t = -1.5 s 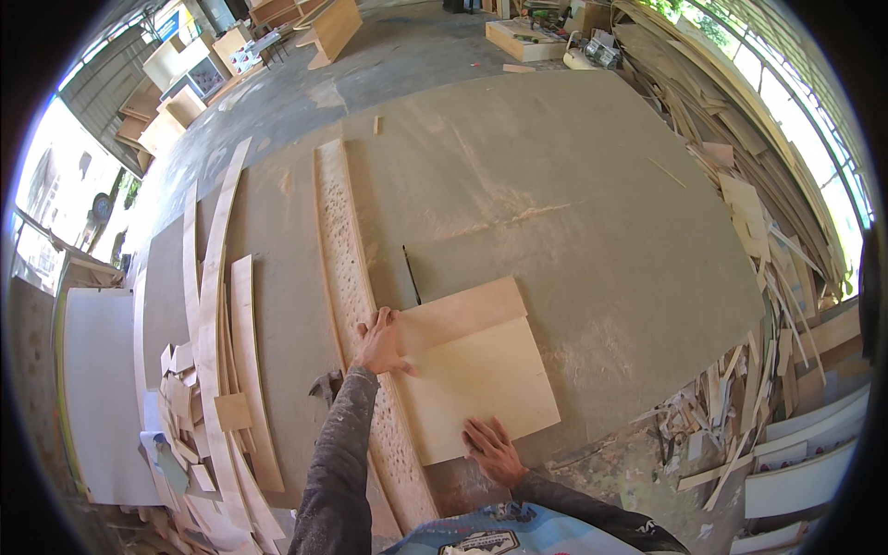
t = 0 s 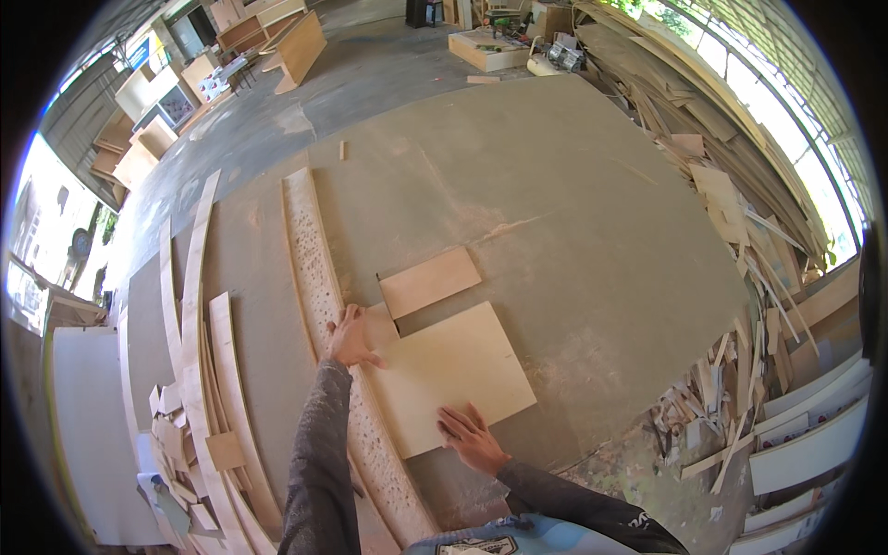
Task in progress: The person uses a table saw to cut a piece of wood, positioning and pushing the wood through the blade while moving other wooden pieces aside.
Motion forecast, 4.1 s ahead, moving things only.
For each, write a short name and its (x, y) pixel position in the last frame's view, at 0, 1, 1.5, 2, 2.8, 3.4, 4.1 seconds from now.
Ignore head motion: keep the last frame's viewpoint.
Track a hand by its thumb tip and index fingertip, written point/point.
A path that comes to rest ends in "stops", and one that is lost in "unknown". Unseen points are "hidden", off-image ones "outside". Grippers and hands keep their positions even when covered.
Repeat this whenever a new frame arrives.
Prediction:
large rectangular plywood push board: (451, 377) (466, 430) (466, 430) (466, 430) (466, 430) (472, 425) (457, 400)
short tan plywood piece: (430, 282) (430, 282) (444, 287) (434, 355) (420, 361) (419, 363) (404, 338)
left hand: (382, 372)/(363, 312) (221, 464)/(222, 459) (315, 459)/(309, 453) (387, 427)/(377, 415) (406, 404)/(385, 361) (405, 407)/(383, 366) (391, 384)/(372, 347)
right hand: (449, 444)/(439, 425) (479, 317)/(478, 306) (478, 301)/(463, 262) (471, 358)/(452, 326) (446, 376)/(441, 358) (468, 487)/(459, 467) (458, 467)/(446, 446)

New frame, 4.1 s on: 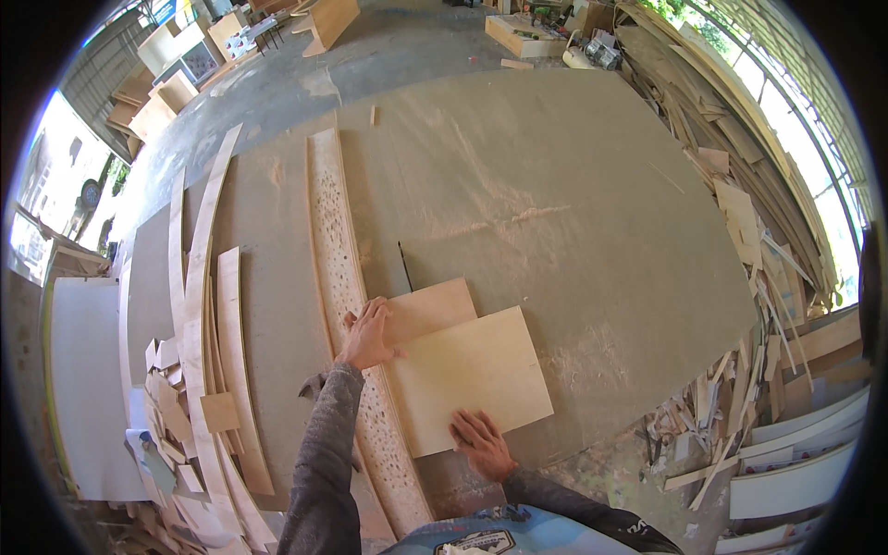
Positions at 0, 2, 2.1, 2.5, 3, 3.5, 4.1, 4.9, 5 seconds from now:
large rectangular plywood push board: (470, 382) (475, 418) (475, 418) (475, 418) (475, 418) (475, 418) (475, 418) (479, 410) (478, 403)
short tan plywood piece: (423, 312) (433, 261) (433, 261) (432, 260) (457, 313) (410, 349) (402, 351) (409, 348) (409, 343)
small plywood square: hidden (293, 349) (258, 356) hidden hidden hidden hidden hidden hidden
left hand: (403, 358)/(388, 318) (270, 368)/(269, 363) (246, 371)/(246, 366) (273, 422)/(272, 416) (331, 423)/(328, 417) (382, 401)/(372, 390) (402, 367)/(397, 341) (404, 387)/(396, 346) (403, 380)/(395, 341)
right hand: (459, 450)/(451, 427) (490, 327)/(487, 316) (491, 314)/(489, 303) (459, 272)/(453, 248) (484, 328)/(475, 293) (435, 353)/(427, 339) (438, 402)/(436, 387) (472, 470)/(466, 452) (471, 465)/(466, 447)

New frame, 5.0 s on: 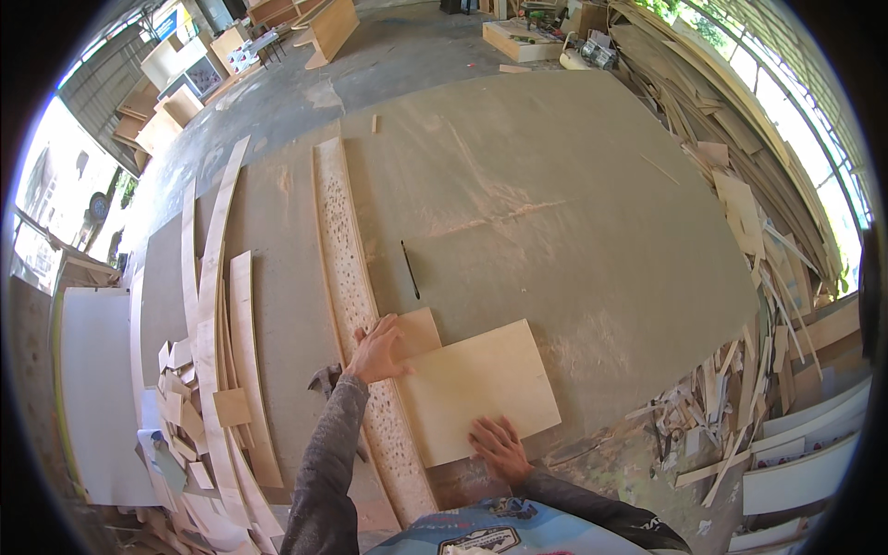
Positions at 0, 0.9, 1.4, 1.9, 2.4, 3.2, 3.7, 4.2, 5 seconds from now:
large rectangular plywood push board: (480, 393) (461, 340) (458, 333) (478, 399) stops
short tan plywood piece: (412, 336) (395, 283) (387, 278) (406, 341) (334, 396) hidden hidden hidden hidden
long pale plywood strip: (246, 368) (246, 368) (246, 368) (246, 368) (246, 368) (246, 368) (251, 379) (242, 367) (270, 383)
small plywood square: (232, 407) (232, 407) (232, 407) (232, 407) (232, 407) (248, 396) hidden hidden hidden
left hand: (408, 374)/(400, 336) (392, 322)/(383, 288) (388, 313)/(378, 280) (403, 352)/(398, 331) (335, 401)/(335, 399) (242, 397)/(232, 400) (291, 429)/(263, 422) (271, 435)/(266, 431) (296, 438)/(279, 422)
right hand: (476, 456)/(470, 438) (458, 406)/(451, 387) (451, 397)/(447, 378) (478, 457)/(473, 440) (491, 420)/(491, 411) (497, 414)/(499, 411) (500, 412)/(503, 410) (489, 412)/(493, 408) (478, 425)/(481, 413)

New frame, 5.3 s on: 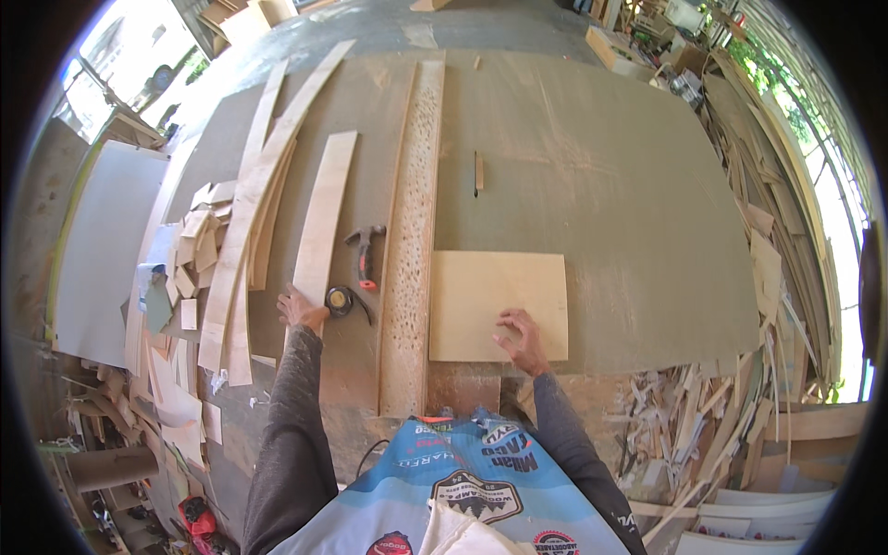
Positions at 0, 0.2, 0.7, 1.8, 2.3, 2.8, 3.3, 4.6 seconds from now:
long pale plywood strip: (316, 243) (318, 236) (287, 203) (372, 153) (574, 255) (576, 307) (564, 293) (566, 243)
left hand: (322, 314)/(286, 285) (324, 312)/(288, 286) (318, 318)/(284, 287) (407, 305)/(387, 242) (452, 343)/(455, 264) (431, 303)/(407, 258) (423, 298)/(410, 285) (467, 304)/(445, 258)
right hand: (496, 338)/(500, 327) (495, 344)/(491, 336) (458, 469)/(430, 486) (475, 382)/(458, 374) (605, 259)/(593, 252) (643, 316)/(640, 310) (619, 317)/(611, 308) (583, 258)/(581, 273)

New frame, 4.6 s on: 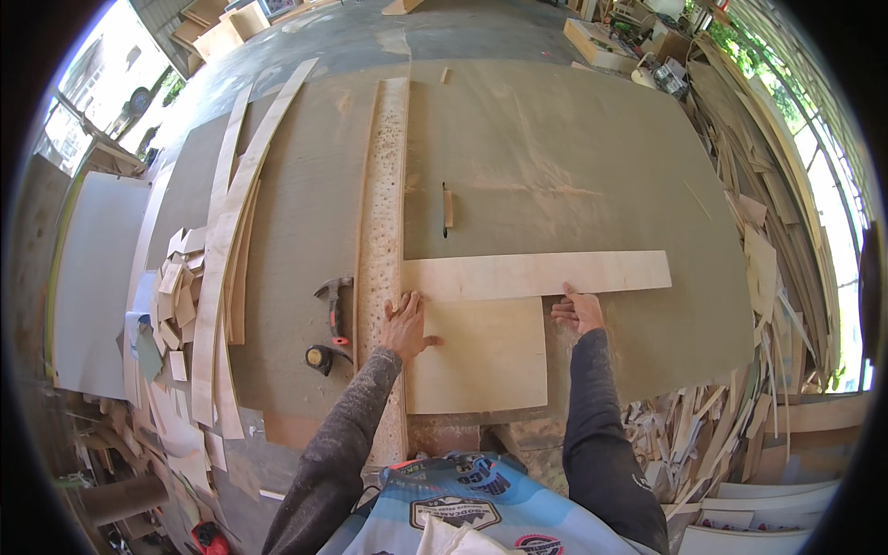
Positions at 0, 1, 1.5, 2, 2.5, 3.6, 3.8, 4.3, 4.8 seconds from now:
large rectangular plywood push board: (476, 355) (477, 355) (478, 354) (479, 354) (477, 357) (475, 308) (476, 299) (473, 279) (475, 325)
long pale plywood strip: (544, 273) (549, 275) (553, 274) (551, 274) (545, 272) (543, 229) (547, 220) (556, 205) (556, 205)
small pale plywood square: hidden hidden hidden hidden hidden hidden (424, 229) (423, 214) (421, 258)
left hand: (443, 346)/(418, 299) (415, 311)/(412, 295) (412, 292)/(419, 261) (419, 304)/(419, 262) (420, 321)/(412, 270) (416, 275)/(412, 229) (417, 264)/(411, 222) (415, 246)/(409, 215) (413, 289)/(406, 251)
right hand: (564, 286)/(563, 300) (463, 416)/(462, 386) (465, 415)/(462, 387) (464, 417)/(461, 388) (467, 422)/(461, 395) (454, 376)/(456, 348) (452, 366)/(455, 337) (449, 342)/(454, 312) (452, 388)/(454, 363)

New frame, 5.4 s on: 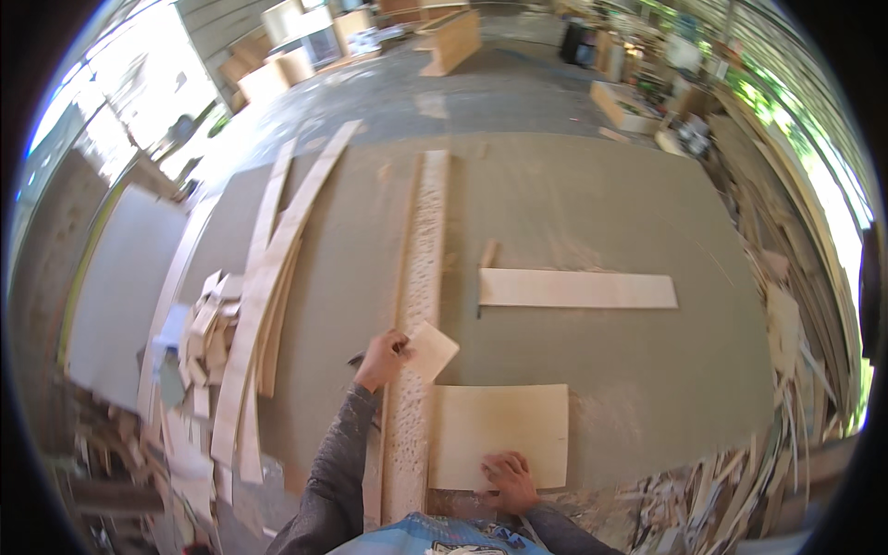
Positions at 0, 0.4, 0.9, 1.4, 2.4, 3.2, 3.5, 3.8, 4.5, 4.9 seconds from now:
large rectangular plywood push board: (501, 437) (499, 438) (499, 438) (499, 438) (499, 438) (497, 436) (498, 434) (497, 434) (500, 416) (499, 398)
long pale plywood strip: (583, 289) (583, 289) (579, 289) (581, 342) (552, 363) (557, 361) (559, 362) (556, 361) (555, 339) (553, 322)
left hand: (409, 353)/(405, 346) (276, 348)/(278, 345) (341, 402)/(335, 394) (380, 416)/(378, 407) (465, 422)/(451, 382) (439, 359)/(446, 345) (445, 375)/(449, 352) (443, 376)/(447, 351) (435, 377)/(449, 331) (436, 357)/(450, 315)
right hand: (483, 492)/(484, 468) (518, 432)/(522, 419) (581, 308)/(577, 277) (597, 368)/(591, 330) (528, 393)/(529, 369) (464, 492)/(469, 468) (464, 491)/(471, 466) (463, 492)/(467, 469) (464, 475)/(468, 451) (464, 457)/(468, 434)

